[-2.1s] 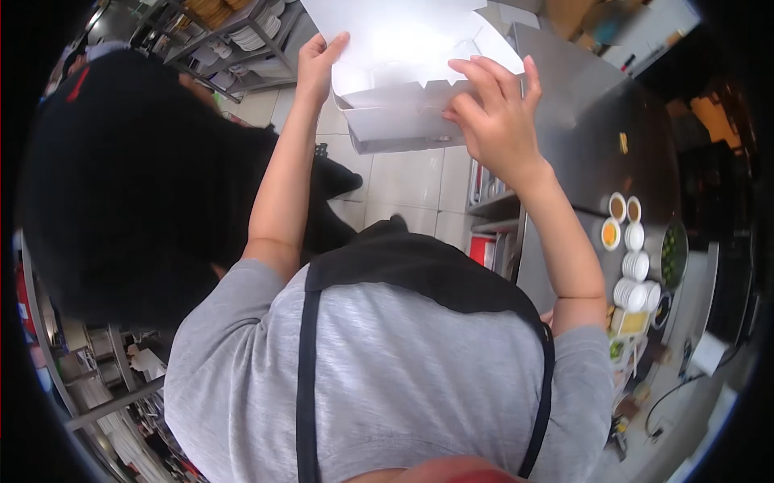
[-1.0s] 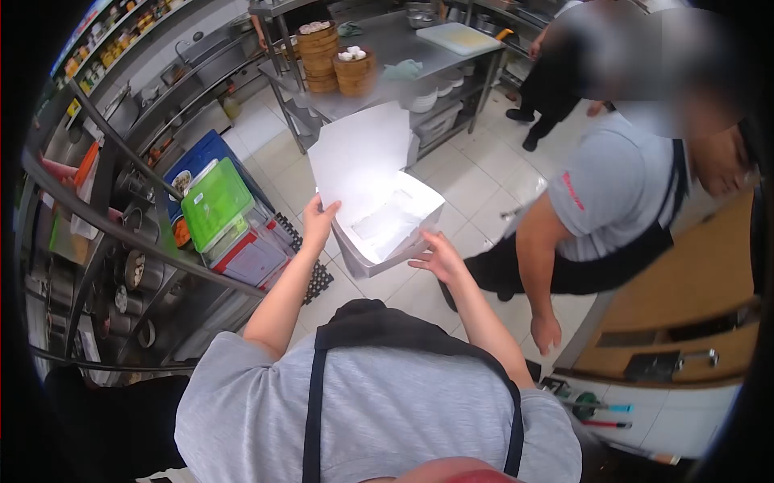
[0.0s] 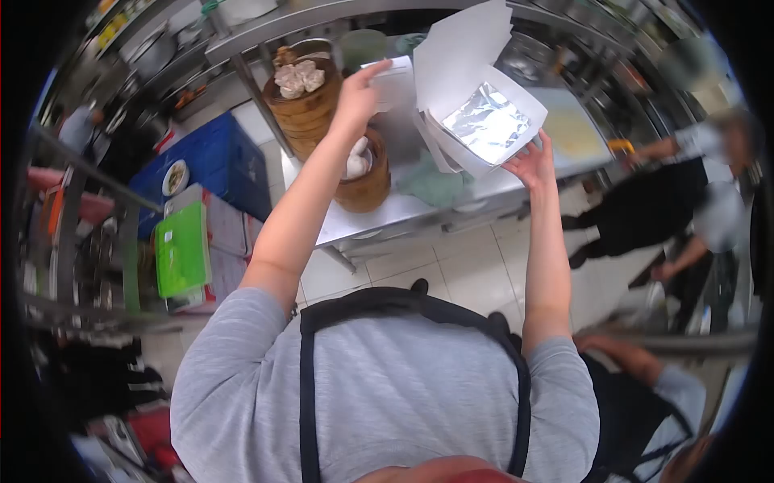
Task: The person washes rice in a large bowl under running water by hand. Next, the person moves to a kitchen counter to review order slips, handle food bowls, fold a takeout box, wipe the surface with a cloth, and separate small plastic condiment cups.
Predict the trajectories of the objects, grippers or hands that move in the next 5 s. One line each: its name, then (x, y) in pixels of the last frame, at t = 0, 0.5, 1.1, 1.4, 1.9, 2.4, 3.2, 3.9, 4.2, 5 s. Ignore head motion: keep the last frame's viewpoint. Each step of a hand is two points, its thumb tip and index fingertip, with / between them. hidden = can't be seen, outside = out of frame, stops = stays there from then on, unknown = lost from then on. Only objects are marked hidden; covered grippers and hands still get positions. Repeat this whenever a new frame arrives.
white foil-lined takeout boxes: (478, 106) (422, 106) (414, 102) (414, 102) (414, 102) hidden hidden hidden hidden hidden
white order slip: (391, 82) (375, 61) outside outside hidden hidden hidden hidden hidden hidden
left hand: (388, 90)/(396, 66) (370, 70)/(364, 42) (373, 72)/(374, 59) (315, 173)/(310, 164) (233, 375)/(225, 368) outside outside outside outside outside
right hand: (540, 127)/(513, 130) (459, 86)/(465, 78) outside unknown

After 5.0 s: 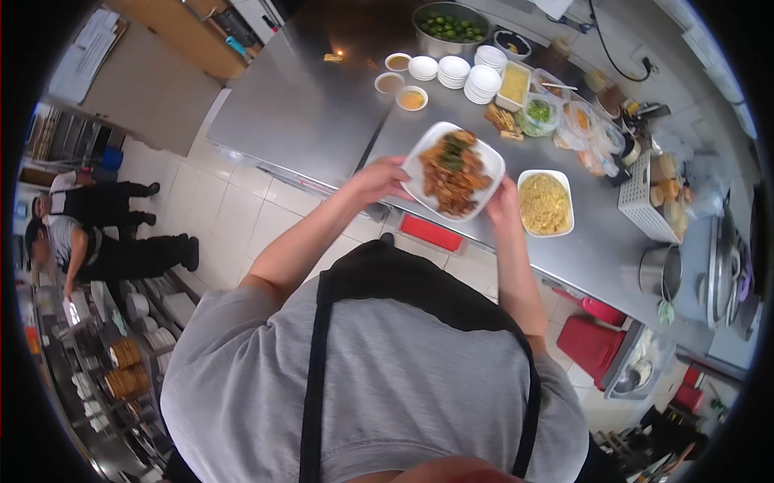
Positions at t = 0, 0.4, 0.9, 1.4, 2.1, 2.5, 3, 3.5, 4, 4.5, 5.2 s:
white bowl of fried meat: (453, 171) (401, 142) (298, 115) (294, 110) (301, 73) (319, 37) stops
white bowl of fried rice: (545, 203) (545, 203) (545, 203) (545, 203) (545, 203) (545, 203) (545, 203) (546, 205) (520, 196) (531, 179) (528, 184)
pink cloth: (457, 185) (455, 188) (457, 173) (459, 159) (459, 159) (459, 159) (487, 163) (628, 285) (604, 223) (632, 272) (632, 284)
dark brown clothespin: hidden (360, 58) (334, 67) (314, 75) (323, 19) stops
light wooden clothespin: (331, 57) (331, 57) (331, 57) (331, 57) (352, 47) (487, 105) hidden hidden hidden hidden hidden
left hand: (408, 173)/(422, 159) (364, 157)/(376, 143) (277, 136)/(286, 125) (275, 131)/(284, 120) (280, 93)/(288, 85) (312, 51)/(314, 48) (354, 69)/(352, 65) (531, 186)/(534, 177) (495, 193)/(495, 173) (506, 176)/(506, 161) (552, 51)/(549, 41)
right hand: (492, 169)/(481, 158) (470, 168)/(459, 165) (356, 59)/(359, 53) (318, 67)/(318, 64) (353, 48)/(352, 48) (484, 116)/(484, 118) (463, 164)/(482, 149) (607, 275)/(624, 267) (569, 200)/(586, 186) (610, 259)/(624, 251) (652, 270)/(648, 262)

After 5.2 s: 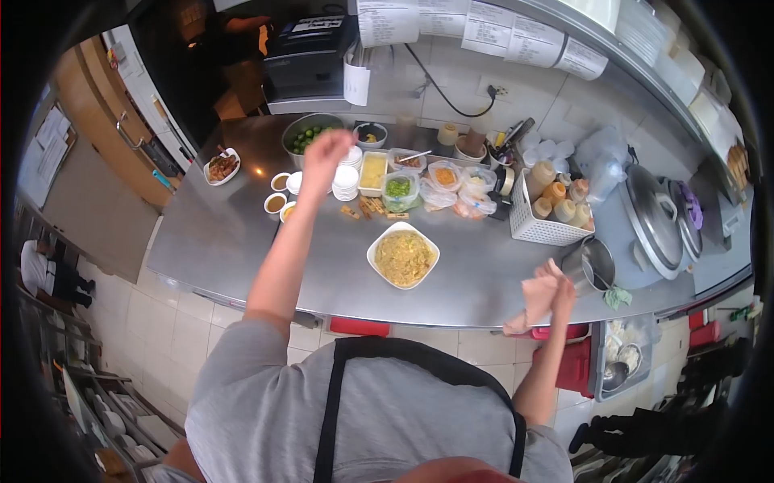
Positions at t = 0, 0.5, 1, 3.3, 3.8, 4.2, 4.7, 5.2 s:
white bowl of fried rice: (403, 256) (403, 256) (403, 256) (403, 256) (404, 255) (404, 256) (448, 252) (462, 249)
pink cloth: (537, 298) (510, 265) (512, 260) (491, 267) (469, 242) (533, 276) (543, 287) (543, 287)
metal spoon: (595, 273) (595, 273) (595, 273) (595, 273) (595, 273) (595, 273) (598, 268) (563, 264)
left hand: (348, 141)/(349, 132) (349, 43)/(356, 33) (354, 36)/(363, 34) (307, 9)/(298, 9) (375, 251)/(376, 242) (378, 256)/(384, 243) (427, 247)/(431, 238) (442, 240)/(446, 231)
right hand: (559, 275)/(554, 269) (488, 264)/(505, 247) (495, 256)/(508, 242) (481, 281)/(477, 273) (470, 254)/(472, 241) (532, 285)/(535, 275) (612, 271)/(610, 270) (566, 284)/(565, 268)

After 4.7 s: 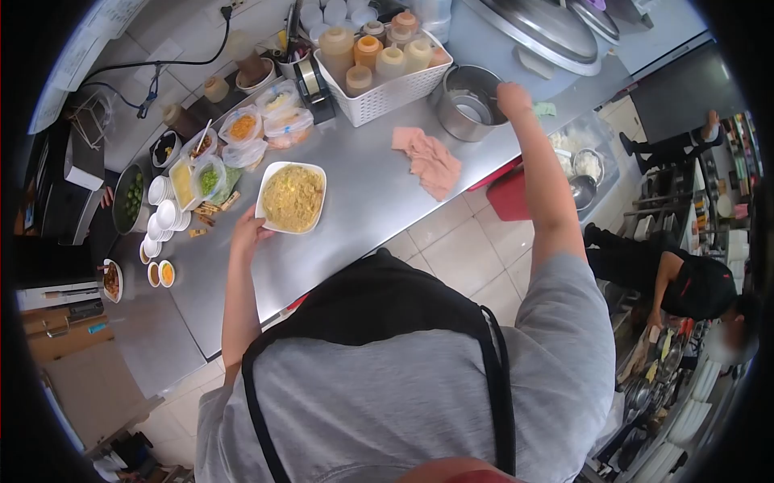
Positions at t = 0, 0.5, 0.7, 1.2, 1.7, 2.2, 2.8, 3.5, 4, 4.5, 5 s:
white bowl of fried rice: (291, 198) (304, 183) (303, 185) (304, 185) (302, 185) (305, 185) (286, 208) (204, 335) (194, 341) (194, 288) (194, 288)
pink cloth: (428, 161) (428, 161) (428, 161) (428, 161) (428, 161) (428, 161) (428, 161) (299, 192) (225, 312) (412, 183) (283, 192)
metal spoon: (486, 99) (421, 130) (313, 172) (311, 161) (307, 175) (311, 190) (482, 108) hidden hidden hidden hidden
left hand: (264, 216)/(265, 200) (272, 197)/(274, 181) (270, 199)/(272, 182) (269, 200)/(271, 183) (270, 199)/(273, 182) (270, 198)/(273, 180) (255, 228)/(256, 209) (207, 365)/(199, 354) (195, 369)/(189, 359) (163, 302)/(166, 301) (142, 290)/(145, 299)
right hand: (505, 95)/(503, 94) (438, 152)/(424, 135) (356, 182)/(334, 173) (346, 171)/(323, 162) (330, 176)/(310, 174) (352, 189)/(329, 185) (501, 104)/(501, 102) (292, 217)/(272, 193) (213, 341)/(197, 332) (385, 172)/(386, 152) (264, 200)/(255, 187)

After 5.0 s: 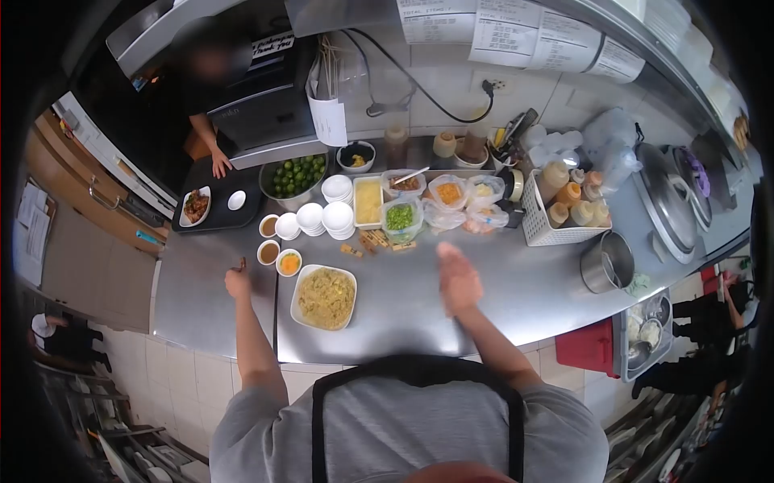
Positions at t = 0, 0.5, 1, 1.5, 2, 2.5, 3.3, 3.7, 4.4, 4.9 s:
pink cloth: (457, 268) (462, 278) (481, 277) stops
dark brown clothespin: (242, 263) (311, 267) (393, 269) stops
white order slip: (437, 21) (437, 21) (427, 29) (333, 32) (328, 32) (323, 30) (309, 17) stops
white order slip: (504, 30) (504, 30) (504, 30) (504, 30) (421, 28) (402, 18) stops
white order slip: (565, 43) (565, 43) (565, 43) (565, 43) (565, 43) (554, 52) (493, 41) stops
white order slip: (618, 60) (618, 60) (618, 60) (618, 60) (618, 60) (618, 60) (610, 68) (549, 50) (511, 44) (511, 44)
stack of clear plastic condiment cups: hidden hidden hidden hidden hidden hidden hidden hidden (564, 144) (542, 134)
left hand: (248, 257)/(243, 266) (375, 246)/(369, 234) (417, 16)/(425, 11) (321, 26)/(314, 1) (310, 30)/(304, 4) (304, 26)/(307, 9) (196, 286)/(191, 276) (207, 294)/(203, 285) (287, 255)/(252, 257) (439, 213)/(423, 201)
right hand: (448, 268)/(447, 253) (463, 285)/(461, 269) (480, 247)/(476, 229) (495, 73)/(485, 57) (428, 77)/(414, 73) (540, 79)/(527, 68) (609, 88)/(598, 75) (557, 77)/(546, 71) (560, 135)/(563, 123) (541, 130)/(540, 120)

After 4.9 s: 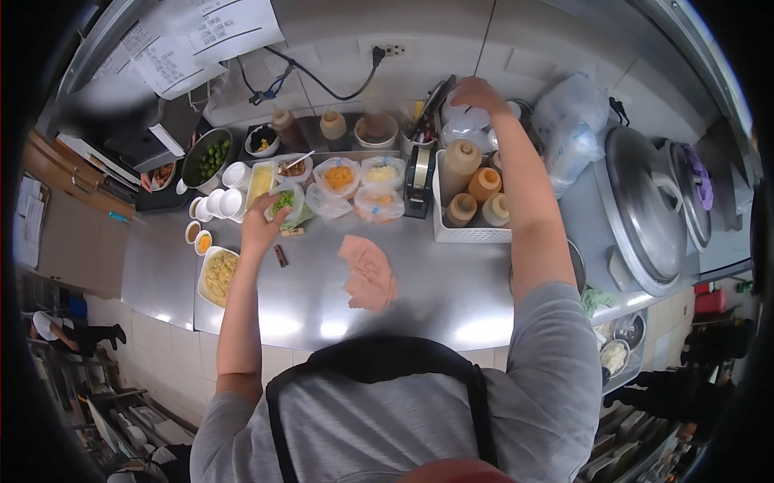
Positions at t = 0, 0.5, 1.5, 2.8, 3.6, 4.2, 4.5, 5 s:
stack of clear plastic condiment cups: (460, 106) (365, 151) (291, 299) (294, 289) stops
left hand: (286, 206)/(276, 193) (340, 166)/(348, 148) (283, 304)/(289, 284) (284, 291)/(291, 274) (283, 290)/(288, 274) (283, 295)/(286, 274) (293, 300)/(287, 275) (296, 301)/(289, 277)
right hand: (454, 102)/(459, 89) (373, 158)/(365, 130) (303, 301)/(299, 282) (297, 302)/(289, 275) (293, 302)/(288, 276) (299, 297)/(292, 273) (300, 297)/(294, 273) (301, 297)/(300, 273)

